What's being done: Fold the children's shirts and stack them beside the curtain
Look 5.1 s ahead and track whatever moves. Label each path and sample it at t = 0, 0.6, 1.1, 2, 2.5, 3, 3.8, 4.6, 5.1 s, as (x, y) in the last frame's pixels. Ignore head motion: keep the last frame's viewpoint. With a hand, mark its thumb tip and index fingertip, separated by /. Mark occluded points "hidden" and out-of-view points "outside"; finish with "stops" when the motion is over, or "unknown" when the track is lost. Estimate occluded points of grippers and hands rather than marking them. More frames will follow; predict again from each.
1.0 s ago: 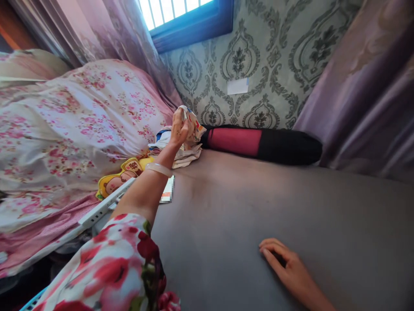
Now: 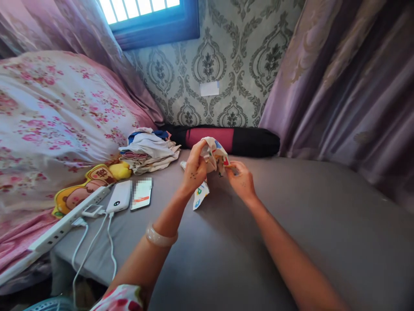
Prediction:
white children's shirt with colorful letters: (212, 162) (275, 184) (268, 216) (262, 210) (266, 202) (272, 199) (258, 167) (252, 140) (243, 143)
left hand: (205, 156)/(208, 140) (231, 159)/(224, 140) (259, 179)/(256, 183) (245, 200)/(238, 174) (228, 181)/(226, 180) (226, 163)/(229, 169) (225, 114)/(220, 120) unknown
right hand: (228, 167)/(227, 165) (305, 164)/(300, 162) (289, 194)/(286, 197) (261, 174)/(260, 176) (273, 166)/(270, 166) (290, 166)/(286, 168) (301, 122)/(302, 124) (293, 95)/(289, 101) (288, 98)/(283, 102)

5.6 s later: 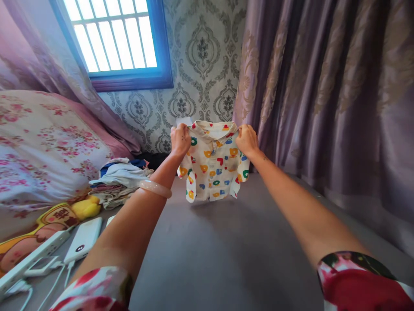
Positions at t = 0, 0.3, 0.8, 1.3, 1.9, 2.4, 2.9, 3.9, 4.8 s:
white children's shirt with colorful letters: (214, 164) (212, 168) (205, 184) (203, 192) (199, 192) (207, 226) (209, 223) (212, 228) (212, 228)
left hand: (186, 129)/(190, 130) (183, 131)/(185, 131) (161, 132)/(159, 129) (166, 132)/(165, 131) (125, 138)/(132, 132) (171, 152)/(172, 152) (189, 173)/(189, 173) (195, 184)/(196, 186) (200, 183)/(201, 183)
right hand: (241, 131)/(237, 130) (243, 132)/(241, 131) (256, 130)/(255, 131) (248, 133)/(250, 134) (276, 136)/(272, 134) (243, 150)/(244, 151) (231, 172)/(231, 174) (225, 184)/(226, 186) (222, 183)/(222, 184)

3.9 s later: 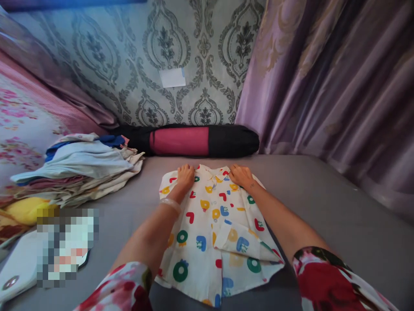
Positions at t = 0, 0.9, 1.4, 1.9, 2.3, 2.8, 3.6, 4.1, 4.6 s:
left hand: (192, 171)/(193, 171) (198, 169)/(199, 168) (188, 170)/(182, 176) (168, 177)/(163, 180) (168, 180)/(163, 178) (170, 172)/(170, 168) (202, 179)/(202, 173) (200, 179)/(198, 177) (203, 223)/(205, 207)
right hand: (231, 171)/(232, 172) (227, 169)/(226, 169) (238, 169)/(242, 176) (253, 178)/(258, 180) (258, 184)/(260, 181) (257, 180)/(259, 180) (225, 179)/(227, 173) (225, 180)/(227, 173) (235, 207)/(235, 216)

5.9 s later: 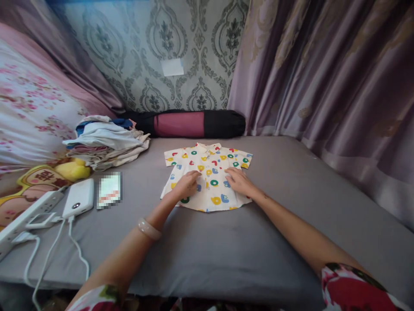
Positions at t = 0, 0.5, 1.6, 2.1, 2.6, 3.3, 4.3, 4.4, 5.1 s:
white children's shirt with colorful letters: (208, 177) (207, 178) (207, 178) (206, 180) (204, 179) (204, 180) (200, 179) stops
left hand: (194, 182)/(203, 176) (191, 173)/(188, 166) (191, 166)/(188, 170) (235, 161)/(235, 159) (255, 164)/(247, 159) (240, 152)/(240, 153) (213, 150)/(212, 152) (213, 150)/(212, 152) (213, 159)/(214, 153)
right hand: (226, 177)/(223, 173) (220, 170)/(224, 162) (225, 176)/(226, 168) (233, 184)/(230, 173) (234, 186)/(231, 175) (245, 176)/(244, 165) (234, 186)/(230, 172) (233, 187)/(229, 173) (233, 190)/(228, 179)

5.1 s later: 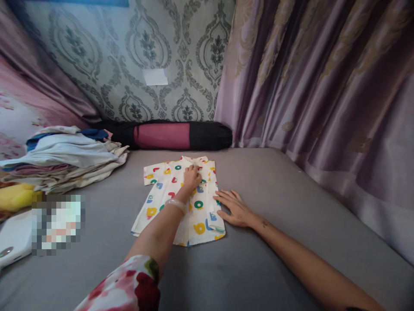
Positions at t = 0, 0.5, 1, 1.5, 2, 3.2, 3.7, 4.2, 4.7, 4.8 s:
left hand: (198, 174)/(200, 168) (198, 173)/(199, 164) (197, 174)/(199, 163) (197, 175)/(202, 164) (205, 178)/(209, 170) (192, 174)/(191, 161) (190, 172)/(189, 162) (185, 172)/(184, 163) stops
right hand: (219, 212)/(213, 199) (203, 180)/(205, 172) (206, 170)/(208, 164) (209, 168)/(208, 162) (214, 167)/(208, 162) (198, 164)/(203, 159) (198, 166)/(203, 161) (193, 168)/(197, 162) stops

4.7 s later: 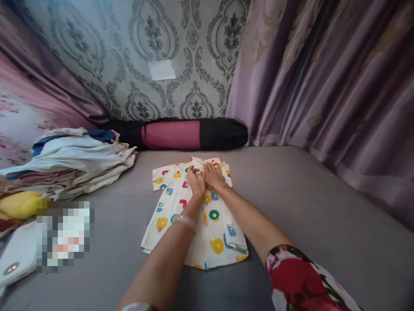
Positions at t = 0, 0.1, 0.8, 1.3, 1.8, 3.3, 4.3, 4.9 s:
left hand: (197, 175)/(195, 166) (198, 176)/(196, 166) (198, 177)/(197, 167) (203, 180)/(203, 173) (183, 201)/(180, 194) (161, 209)/(154, 213) (159, 209)/(155, 214) (163, 207)/(161, 208)
right hand: (202, 172)/(204, 165) (204, 170)/(206, 163) (211, 177)/(214, 167) (213, 182)/(214, 173) (207, 181)/(208, 175) (188, 173)/(193, 166) (149, 191)/(151, 187) (170, 169)/(169, 167)

